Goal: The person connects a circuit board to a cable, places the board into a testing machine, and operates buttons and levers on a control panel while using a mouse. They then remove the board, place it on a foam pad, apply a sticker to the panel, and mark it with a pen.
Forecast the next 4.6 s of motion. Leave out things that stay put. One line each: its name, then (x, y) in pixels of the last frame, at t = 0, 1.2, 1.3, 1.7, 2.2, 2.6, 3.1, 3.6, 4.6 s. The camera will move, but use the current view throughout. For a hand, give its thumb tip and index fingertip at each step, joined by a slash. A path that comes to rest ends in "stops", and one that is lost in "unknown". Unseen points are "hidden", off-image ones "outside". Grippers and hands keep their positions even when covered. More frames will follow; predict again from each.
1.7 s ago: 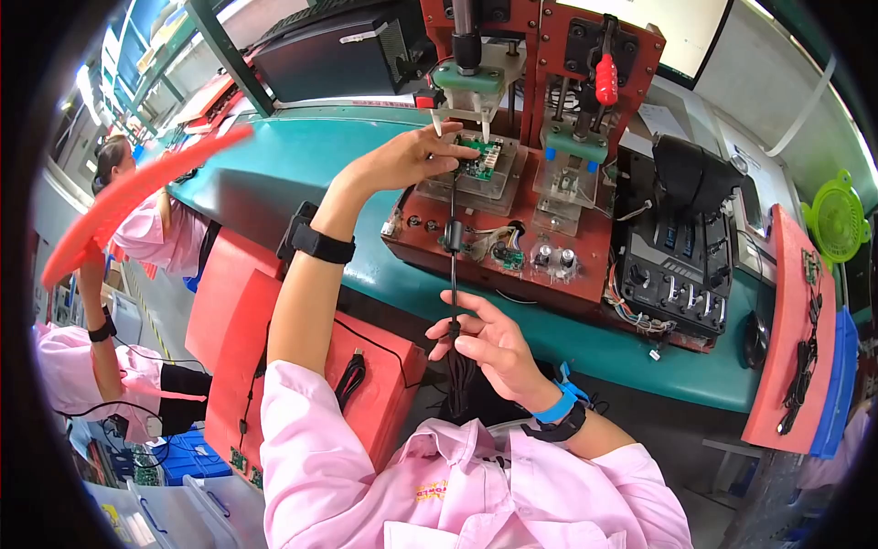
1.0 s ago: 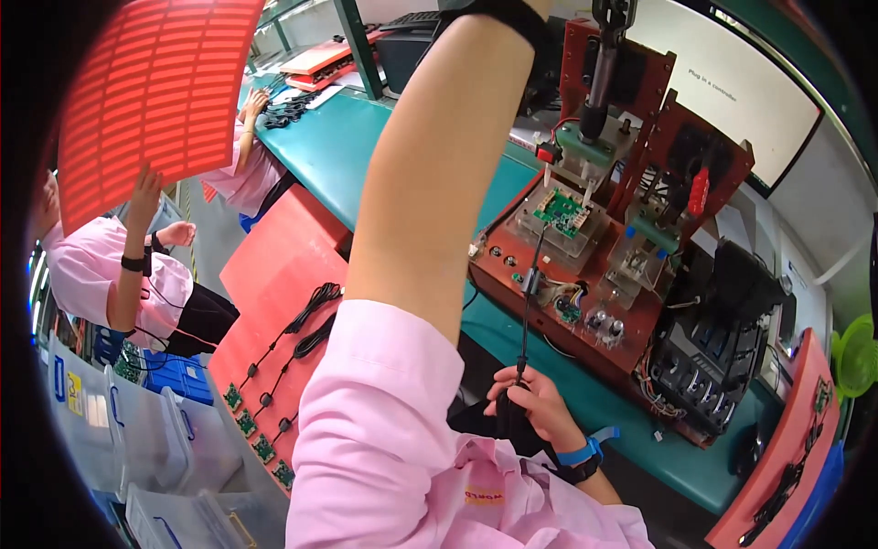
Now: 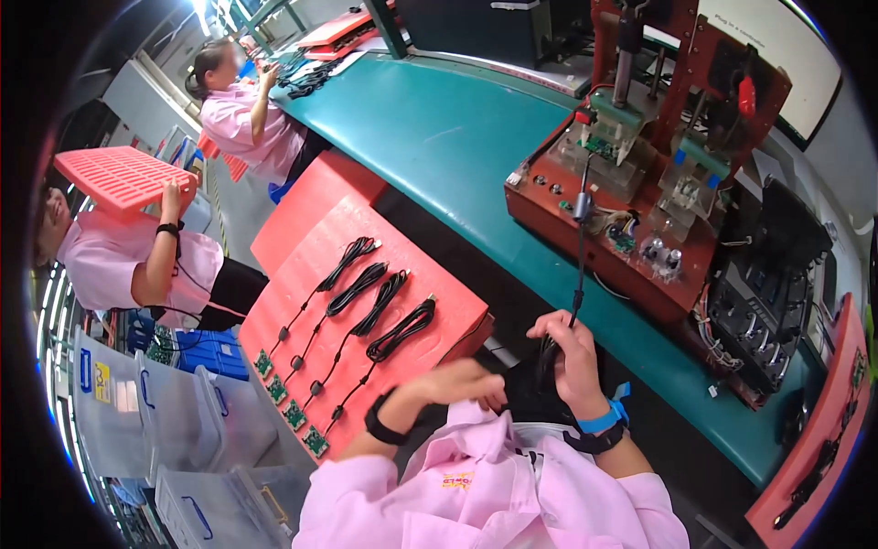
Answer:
green circuit board with black USB cable: (582, 213) (590, 230) (590, 229) (579, 227) (591, 230) (594, 235) (599, 231) (600, 241) (545, 272)
left hand: (502, 383)/(505, 397) (460, 258)/(468, 241) (479, 241)/(480, 234) (499, 233)/(490, 224) (499, 204)/(490, 195) (502, 201)/(491, 192) (504, 195)/(493, 186) (556, 174)/(546, 165) (535, 174)/(541, 162)
right hand: (543, 330)/(539, 336) (524, 306)/(508, 294) (515, 307)/(501, 291) (493, 293)/(482, 277) (576, 276)/(585, 248) (575, 291)/(575, 277) (571, 295)/(573, 291) (623, 352)/(629, 338) (561, 178)/(568, 181)

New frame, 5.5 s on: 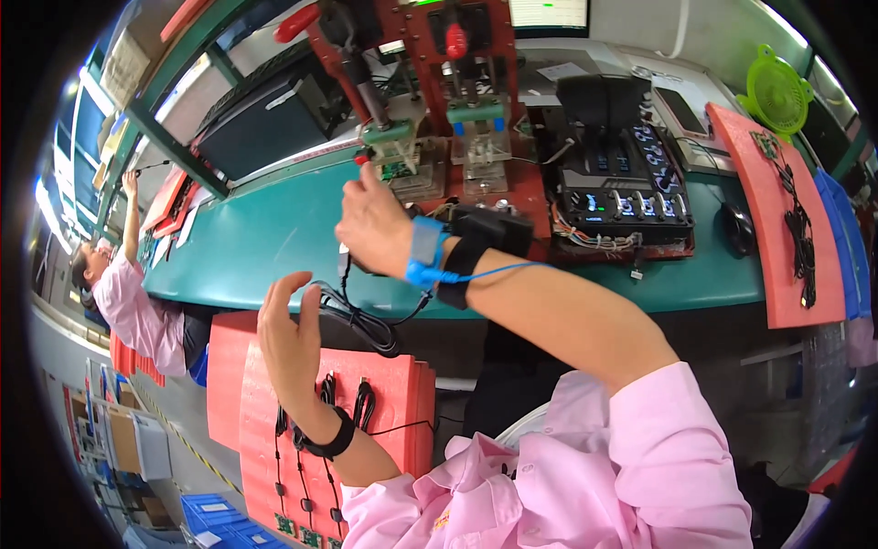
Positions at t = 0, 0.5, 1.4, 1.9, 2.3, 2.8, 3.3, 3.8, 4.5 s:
left hand: (313, 287)/(305, 279) (330, 285)/(323, 279) (368, 266)/(365, 235) (361, 264)/(361, 223) (365, 262)/(369, 223) (380, 266)/(369, 223) (389, 263)/(389, 229) (373, 269)/(396, 233) (373, 274)/(397, 227)
right hand: (366, 236)/(374, 232) (379, 231)/(383, 220) (379, 238)/(382, 227) (372, 261)/(375, 244) (379, 264)/(379, 244) (481, 364)/(481, 345) (433, 354)/(417, 316) (435, 322)/(427, 264) (429, 291)/(425, 232)

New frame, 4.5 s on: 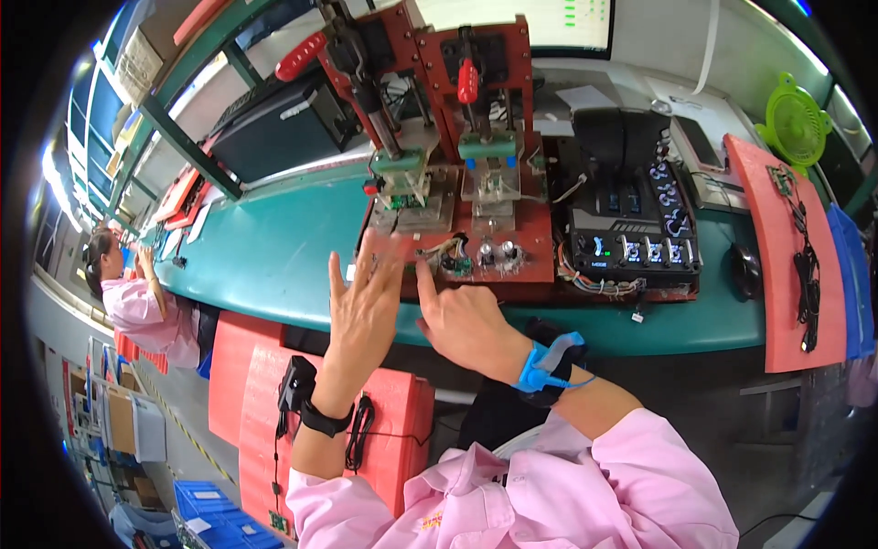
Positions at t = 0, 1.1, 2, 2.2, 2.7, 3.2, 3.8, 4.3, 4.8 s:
left hand: (372, 301)/(398, 257) (428, 256)/(420, 245) (442, 269)/(438, 258) (439, 268)/(436, 258) (390, 295)/(405, 256) (388, 290)/(407, 249) (398, 287)/(414, 236) (472, 295)/(476, 245) (477, 297)/(481, 245)
right hand: (427, 319)/(425, 261) (503, 366)/(486, 344) (505, 379)/(484, 358) (504, 380)/(483, 357) (528, 394)/(513, 362) (465, 327)/(468, 265) (477, 335)/(479, 278) (508, 355)/(520, 355) (511, 347)/(512, 345)

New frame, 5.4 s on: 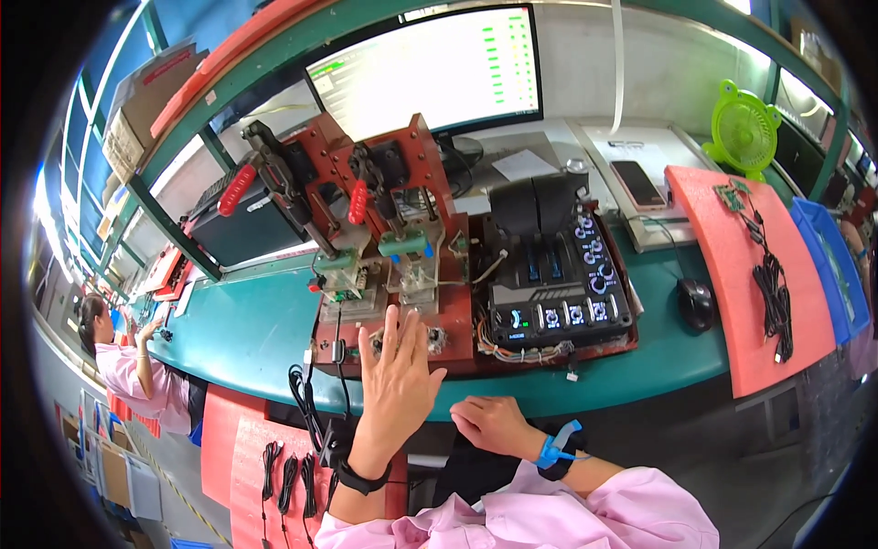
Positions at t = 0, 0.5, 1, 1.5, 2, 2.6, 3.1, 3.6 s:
left hand: (439, 369)/(420, 325) (450, 371)/(426, 320) (467, 400)/(464, 382) (448, 381)/(439, 396) (453, 387)/(440, 402) stops
right hand: (458, 418)/(460, 415) (452, 421)/(454, 418) (455, 429)/(460, 425) (556, 336)/(569, 335) (516, 327)/(521, 315) (527, 314)/(534, 318) (531, 310)/(536, 293) (573, 319)/(578, 307)

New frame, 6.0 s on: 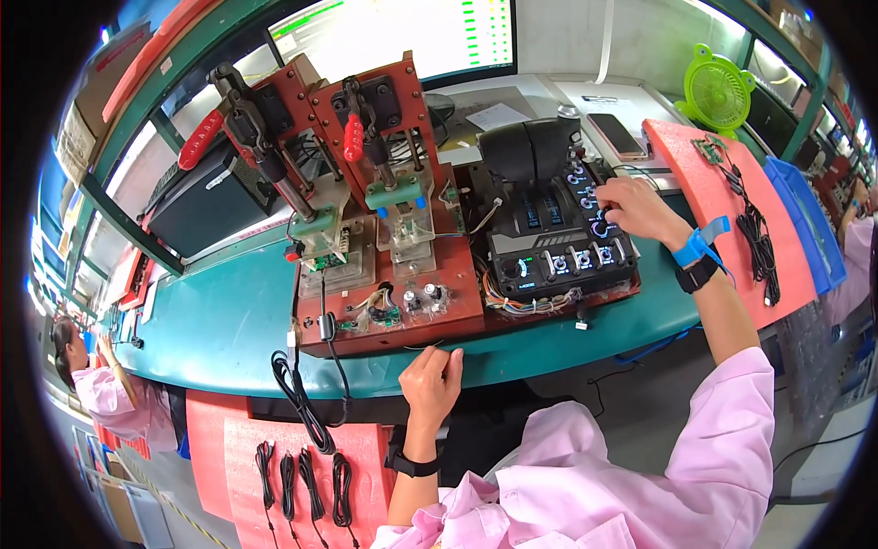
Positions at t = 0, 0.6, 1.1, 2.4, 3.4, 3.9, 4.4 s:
left hand: (457, 350)/(446, 367) (458, 351)/(447, 370) (459, 351)/(447, 369) (461, 353)/(449, 369) (462, 350)/(451, 366) (468, 347)/(456, 362) (478, 343)/(464, 358)
right hand: (606, 212)/(604, 205) (587, 192)/(586, 189) (578, 182)/(575, 180) (462, 124)/(483, 123) (460, 177)/(468, 123) (495, 125)/(518, 96) (517, 153)/(515, 118)

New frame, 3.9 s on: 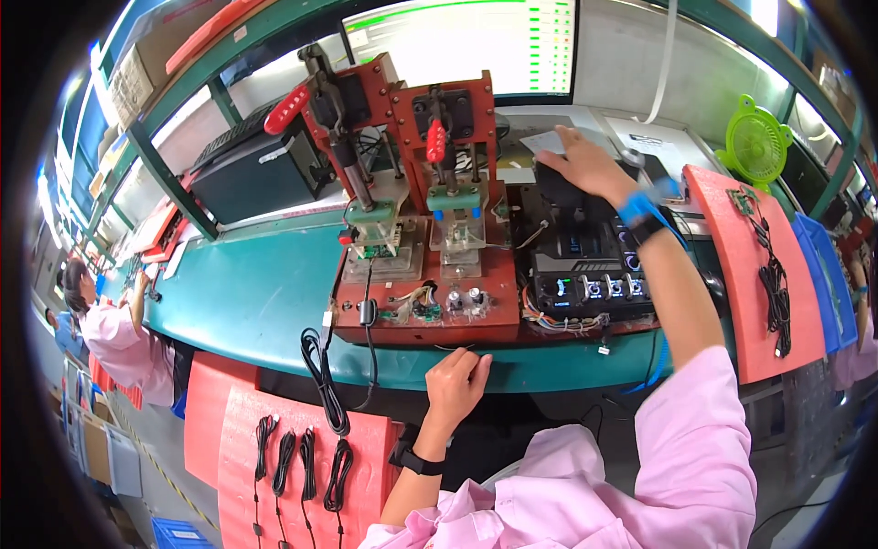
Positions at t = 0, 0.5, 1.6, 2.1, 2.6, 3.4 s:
black twin throttle lever: (576, 181) (564, 178) (570, 166) (563, 166) (561, 166) (568, 180)
black computer mouse: (716, 292) (716, 292) (716, 292) (716, 292) (716, 292) (699, 284)
right hand: (540, 153)/(563, 128) (556, 182)/(557, 149) (517, 153)/(532, 161) (515, 153)/(527, 160) (511, 154)/(524, 158) (707, 277)/(716, 263)

